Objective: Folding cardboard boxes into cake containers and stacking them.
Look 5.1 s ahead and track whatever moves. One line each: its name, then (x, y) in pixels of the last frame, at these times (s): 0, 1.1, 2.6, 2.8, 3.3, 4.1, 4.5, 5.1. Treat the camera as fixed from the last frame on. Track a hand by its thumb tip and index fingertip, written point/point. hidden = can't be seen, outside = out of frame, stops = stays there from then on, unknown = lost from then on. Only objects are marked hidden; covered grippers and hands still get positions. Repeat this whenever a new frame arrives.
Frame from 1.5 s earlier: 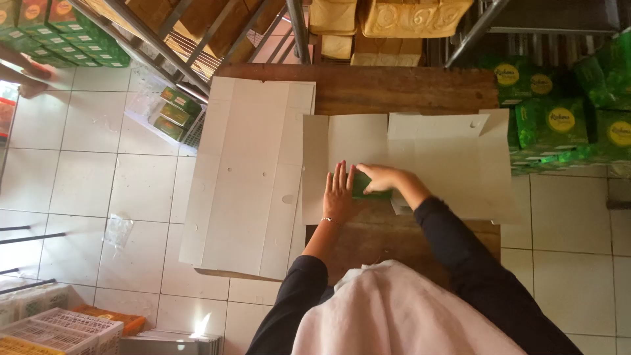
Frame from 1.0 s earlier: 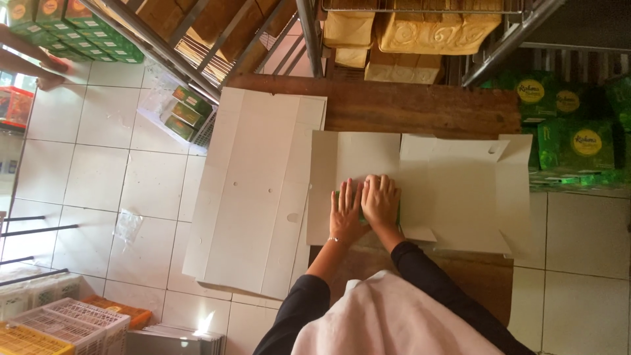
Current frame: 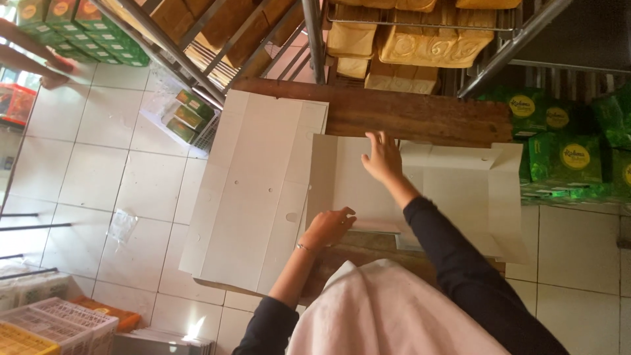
stack of creased cardboard box blanks: (414, 195) (417, 201) (420, 207) (416, 208) (411, 201) (412, 199) (415, 216) (416, 218)
left hand: (354, 221)/(351, 213) (341, 211)/(334, 155) (334, 175)/(334, 157) (362, 184)/(359, 163) (362, 183)/(357, 159) (360, 183)/(355, 158) (319, 205)/(310, 191) (317, 241)/(308, 239)
right hand: (365, 153)/(372, 132) (358, 163)/(366, 136) (368, 205)/(364, 179) (368, 203)/(363, 182) (362, 144)/(364, 128) (363, 150)/(361, 130) (387, 234)/(396, 213) (343, 274)/(340, 255)

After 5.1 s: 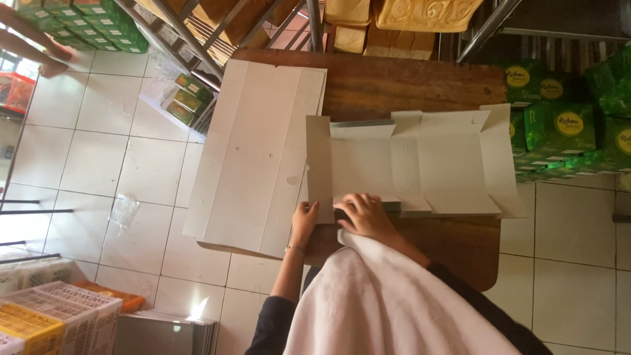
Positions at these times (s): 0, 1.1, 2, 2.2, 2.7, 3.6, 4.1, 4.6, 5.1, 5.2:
stack of creased cardboard box blanks: (409, 168) (404, 162) (402, 162) (402, 159) (402, 161) (404, 166) (399, 166) (395, 160) stops
left hand: (315, 202)/(306, 204) (311, 203)/(308, 186) (313, 182)/(306, 182) (315, 179)/(303, 177) (312, 181)/(297, 181) (308, 144)/(297, 129) (305, 142)/(301, 132) (301, 141)/(299, 136) (296, 141)/(302, 137) (298, 149)/(304, 140)
right hand: (342, 221)/(338, 202) (323, 194)/(324, 192) (341, 213)/(330, 194) (324, 214)/(322, 184) (317, 225)/(320, 183) (336, 140)/(336, 123) (341, 115)/(341, 117) (338, 113)/(342, 116) (319, 149)/(311, 135) (322, 163)/(313, 142)

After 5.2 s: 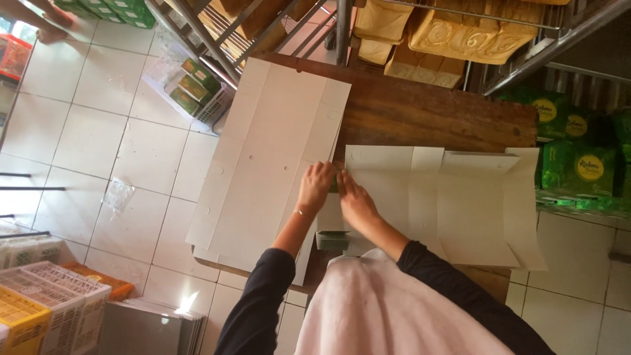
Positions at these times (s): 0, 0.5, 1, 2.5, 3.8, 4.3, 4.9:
stack of creased cardboard box blanks: (430, 205) (434, 208) (457, 214) (425, 191) (433, 215) (435, 217) (440, 217)
left hand: (325, 180)/(332, 171) (327, 206)/(332, 182) (335, 203)/(334, 176) (350, 216)/(353, 210) (356, 279)/(349, 257) (350, 274)/(350, 253) (395, 294)/(400, 271)
right hand: (348, 196)/(341, 173) (342, 200)/(340, 180) (387, 212)/(381, 189) (401, 278)/(397, 268) (440, 295)/(455, 277) (449, 296)/(459, 278) (506, 256)/(509, 259)

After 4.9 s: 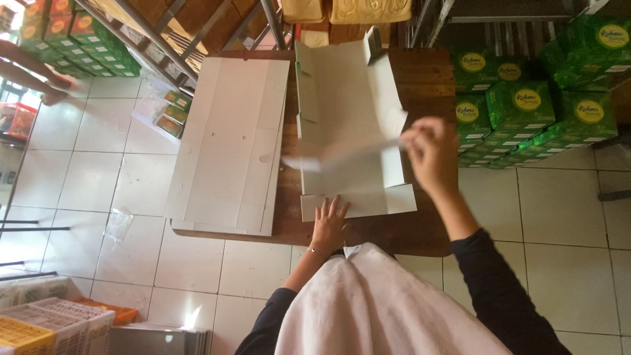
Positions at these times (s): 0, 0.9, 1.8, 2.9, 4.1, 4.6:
stack of creased cardboard box blanks: (351, 128) (376, 135) stops
green printed cardboard cake box: (355, 155) (357, 140) (350, 135) (340, 133) (334, 136) (341, 125)
left hand: (349, 226)/(347, 202) (325, 201)/(329, 202) (334, 206)/(331, 206) (336, 212)/(319, 204) (302, 207)/(296, 208) (294, 201)/(287, 196)
right hand: (403, 138)/(406, 140) (359, 232)/(359, 210) (346, 207)/(347, 200) (338, 205)/(334, 203) (377, 210)/(391, 202) (379, 208)/(383, 214)

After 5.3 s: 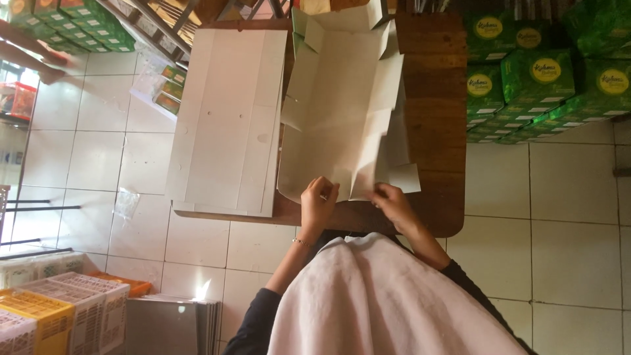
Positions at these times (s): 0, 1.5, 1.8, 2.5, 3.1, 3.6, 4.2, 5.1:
green printed cardboard cake box: (340, 110) (334, 116) (341, 115) (355, 137) (365, 121) (378, 133) (391, 153) (396, 161)
left hand: (335, 184)/(328, 190) (342, 203)/(342, 204) (351, 200)/(350, 199) (341, 180)/(334, 179) (319, 170)/(315, 175) (322, 161)/(321, 166) (321, 159)/(316, 163) (326, 167)/(321, 168)
right hand: (367, 192)/(368, 195) (344, 209)/(362, 204) (361, 204)/(371, 196) (316, 157)/(332, 136) (344, 162)/(345, 153) (342, 156)/(345, 146) (356, 160)/(360, 143) (387, 177)/(387, 160)

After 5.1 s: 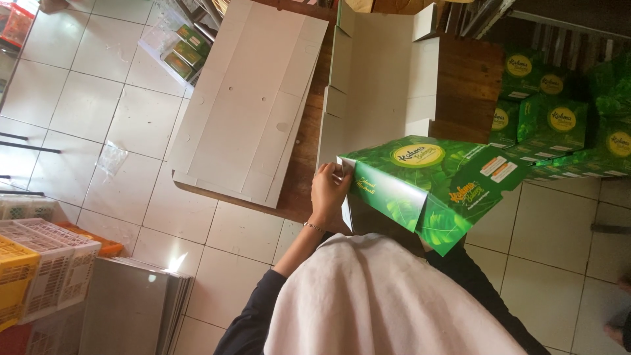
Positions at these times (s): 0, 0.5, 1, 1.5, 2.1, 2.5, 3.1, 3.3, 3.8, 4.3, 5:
green printed cardboard cake box: (419, 182) (416, 184) (418, 173) (412, 166) (410, 196) (407, 184) (379, 167) (379, 168) (369, 151) (375, 168) (377, 162)
left hand: (349, 175)/(342, 174) (346, 174)/(341, 176) (349, 176)/(344, 176) (348, 177)/(341, 179) (340, 180)/(337, 170) (336, 186)/(337, 172) (345, 199)/(320, 170) (331, 192)/(317, 174) (326, 177)/(312, 173) (328, 176)/(319, 170) (337, 178)/(320, 190)
right hand: (403, 195)/(408, 178) (373, 175)/(375, 159) (370, 174)/(369, 160) (368, 176)/(366, 164) (364, 178)/(366, 161) (357, 177)/(359, 160) (340, 170)/(341, 157) (336, 169)/(337, 161) (325, 170)/(322, 168) (329, 167)/(327, 162) (393, 174)/(410, 157)

